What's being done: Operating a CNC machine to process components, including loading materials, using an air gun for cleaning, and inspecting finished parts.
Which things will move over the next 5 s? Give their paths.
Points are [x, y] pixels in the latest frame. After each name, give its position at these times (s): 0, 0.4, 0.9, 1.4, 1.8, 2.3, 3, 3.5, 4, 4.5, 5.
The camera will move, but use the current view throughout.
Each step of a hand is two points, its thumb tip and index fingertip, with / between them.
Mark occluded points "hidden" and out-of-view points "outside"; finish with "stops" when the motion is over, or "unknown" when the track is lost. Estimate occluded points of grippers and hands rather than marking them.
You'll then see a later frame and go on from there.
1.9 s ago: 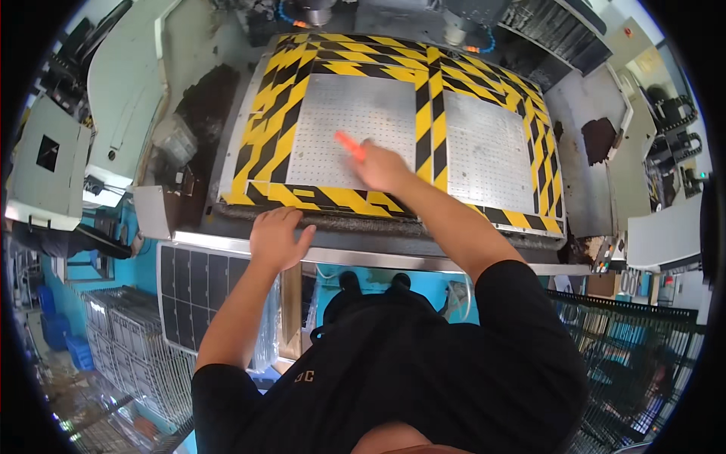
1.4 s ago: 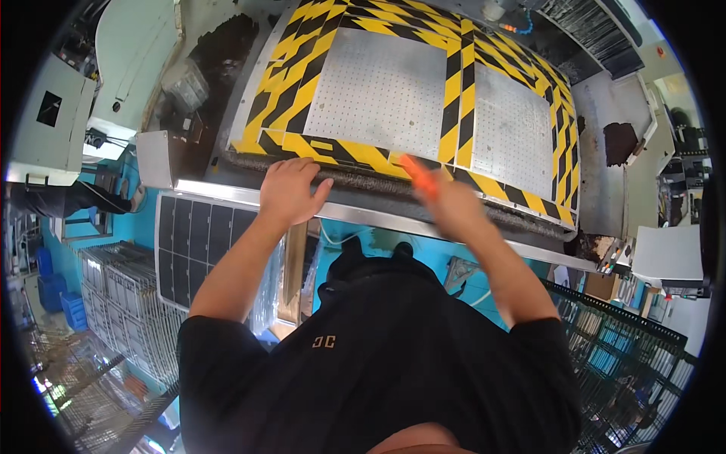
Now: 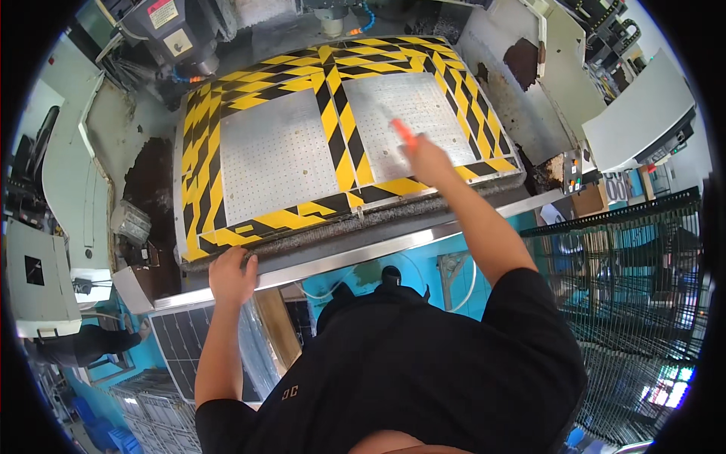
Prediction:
orange air blow gun: [405, 134] [487, 190] [481, 208] [306, 259] [415, 223] [509, 187] [361, 162] [407, 115] [276, 159] [498, 152] [394, 191]
right hand: [421, 137]/[436, 138] [473, 208]/[488, 205] [476, 228]/[492, 223] [327, 274]/[339, 254] [423, 244]/[438, 228] [505, 202]/[519, 198] [379, 165]/[394, 161] [386, 133]/[399, 136] [286, 164]/[301, 154] [485, 159]/[492, 175] [398, 212]/[411, 207]

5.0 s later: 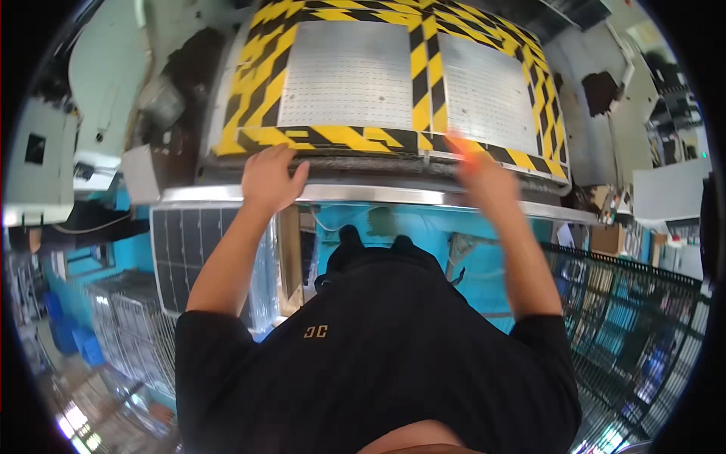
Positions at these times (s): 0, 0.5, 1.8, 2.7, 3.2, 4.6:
orange air blow gun: [463, 149] [567, 141] [348, 351] [392, 310] [377, 174] [391, 106]
clear sheet with black panels: [191, 252] [191, 252] [193, 301] [204, 250] [201, 273] [202, 276]
left hand: [304, 164]/[293, 152] [254, 284]/[239, 272] [212, 292]/[212, 281] [164, 294]/[167, 294] [167, 332]/[172, 332] [202, 333]/[211, 327]
right hand: [462, 169]/[473, 170] [558, 152]/[555, 155] [367, 349]/[372, 325] [396, 324]/[419, 310] [377, 185]/[402, 173] [399, 122]/[410, 118]

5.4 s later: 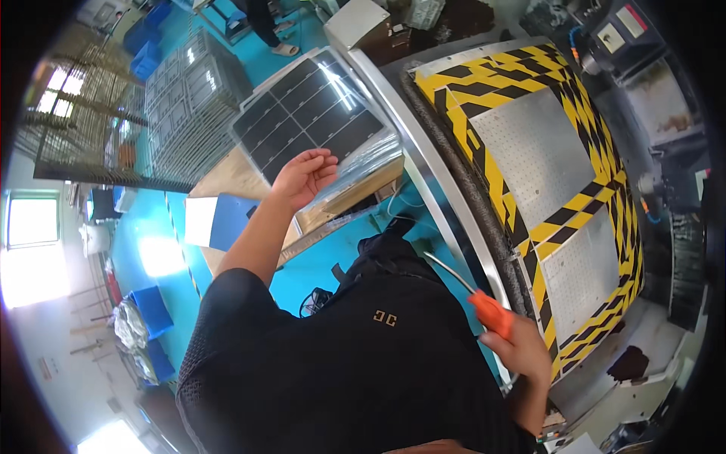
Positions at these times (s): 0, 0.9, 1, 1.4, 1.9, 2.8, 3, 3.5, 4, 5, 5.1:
orange air blow gun: [491, 314] [427, 242] [421, 227] [439, 262] [580, 333] [534, 412] stops
clear sheet with black panels: [304, 119] [295, 133] [298, 130] [252, 116] [436, 138] [541, 250] [535, 239] [522, 238] [525, 246] [590, 275] [590, 275]
clear sheet with black panels: hidden [296, 133] [298, 130] [250, 115] [430, 134] [544, 253] [540, 243] [530, 244] [531, 246] [529, 156] [547, 161]
left hand: [318, 153]/[327, 152] [246, 165]/[241, 147] [253, 172]/[245, 150] [248, 169]/[264, 148] [340, 109]/[371, 112] [490, 195]/[500, 178] [485, 176]/[496, 167] [494, 161]/[502, 172] [520, 166]/[531, 136] [506, 82]/[505, 73] [537, 90]/[538, 79]
right hand: [479, 338]/[489, 325] [417, 265]/[439, 261] [414, 251]/[439, 248] [440, 288]/[441, 304] [570, 330]/[563, 342] [563, 313]/[574, 304] [557, 305]/[564, 291] [562, 300]/[564, 287] [559, 301]/[560, 295] [560, 244]/[554, 233] [562, 238]/[567, 233]

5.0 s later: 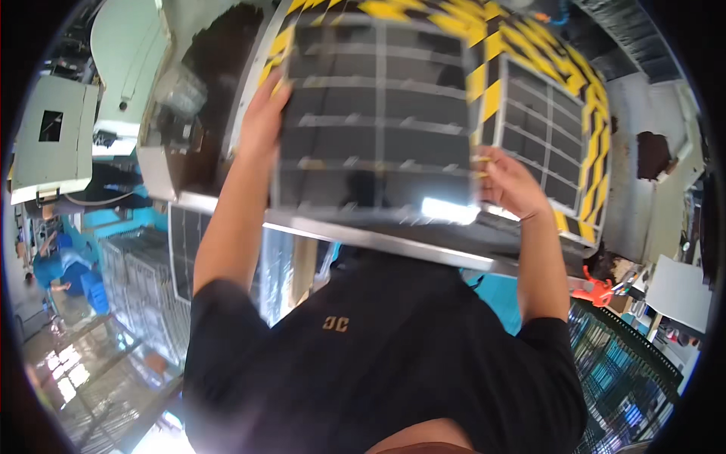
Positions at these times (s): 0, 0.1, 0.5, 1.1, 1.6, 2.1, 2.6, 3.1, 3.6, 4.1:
clear sheet with black panels: [378, 123] [400, 104] [396, 96] [396, 96] [403, 98] [395, 96] [396, 96] [396, 94] [397, 84] [403, 88]
left hand: [286, 86]/[282, 71] [320, 54]/[315, 36] [309, 121]/[327, 91] [312, 122]/[330, 92] unknown
right hand: [488, 164]/[475, 153] [485, 153]/[487, 140] [461, 139]/[466, 133] [461, 140]/[466, 136] [459, 137]/[466, 135] [459, 138]/[464, 135] [458, 138]/[464, 135] [459, 137]/[466, 134] [459, 142]/[463, 137] [456, 137]/[461, 134]

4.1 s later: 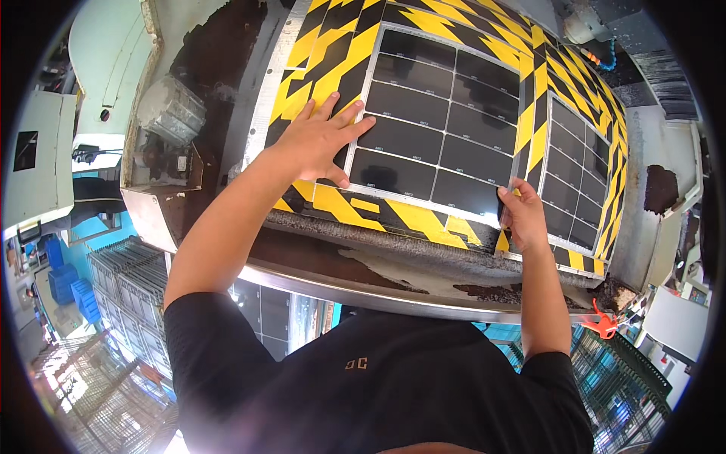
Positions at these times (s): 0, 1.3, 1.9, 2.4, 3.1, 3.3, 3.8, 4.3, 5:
clear sheet with black panels: [445, 121] [445, 133] [449, 135] [442, 135] [442, 124] [443, 123] [445, 122] [441, 122] [461, 130]
right hand: [501, 187]/[504, 181] [481, 193]/[512, 159] [479, 193]/[511, 160] [485, 195]/[514, 161] [485, 194]/[515, 160] [486, 194]/[516, 160] [486, 196]/[516, 160] [490, 193]/[522, 156] [580, 195]/[591, 179]

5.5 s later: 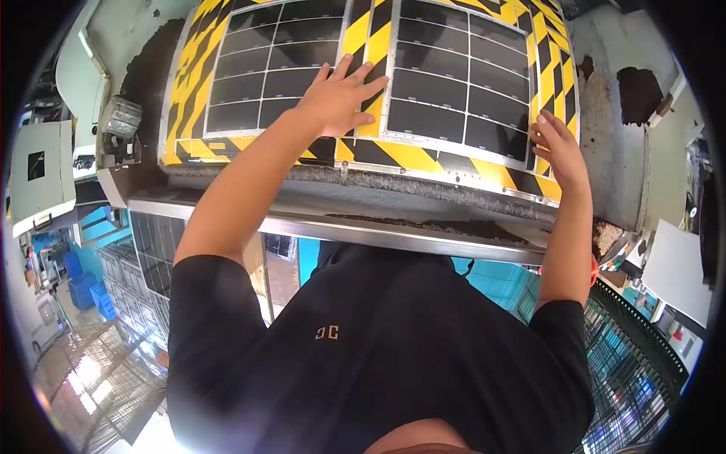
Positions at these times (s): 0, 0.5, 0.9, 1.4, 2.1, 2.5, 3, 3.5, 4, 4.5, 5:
left hand: [371, 116]/[386, 79] [373, 120]/[388, 83] [372, 120]/[390, 81] [375, 118]/[389, 82] [377, 130]/[391, 81] [376, 132]/[396, 79] unknown
right hand: [541, 115]/[541, 113] [531, 120]/[532, 116] [521, 123]/[526, 121] [522, 123]/[526, 122] [522, 123]/[526, 123] [521, 125]/[527, 125] [521, 123]/[526, 122] [525, 124]/[529, 123] [510, 131]/[530, 103] [507, 129]/[527, 101] [514, 130]/[536, 103]

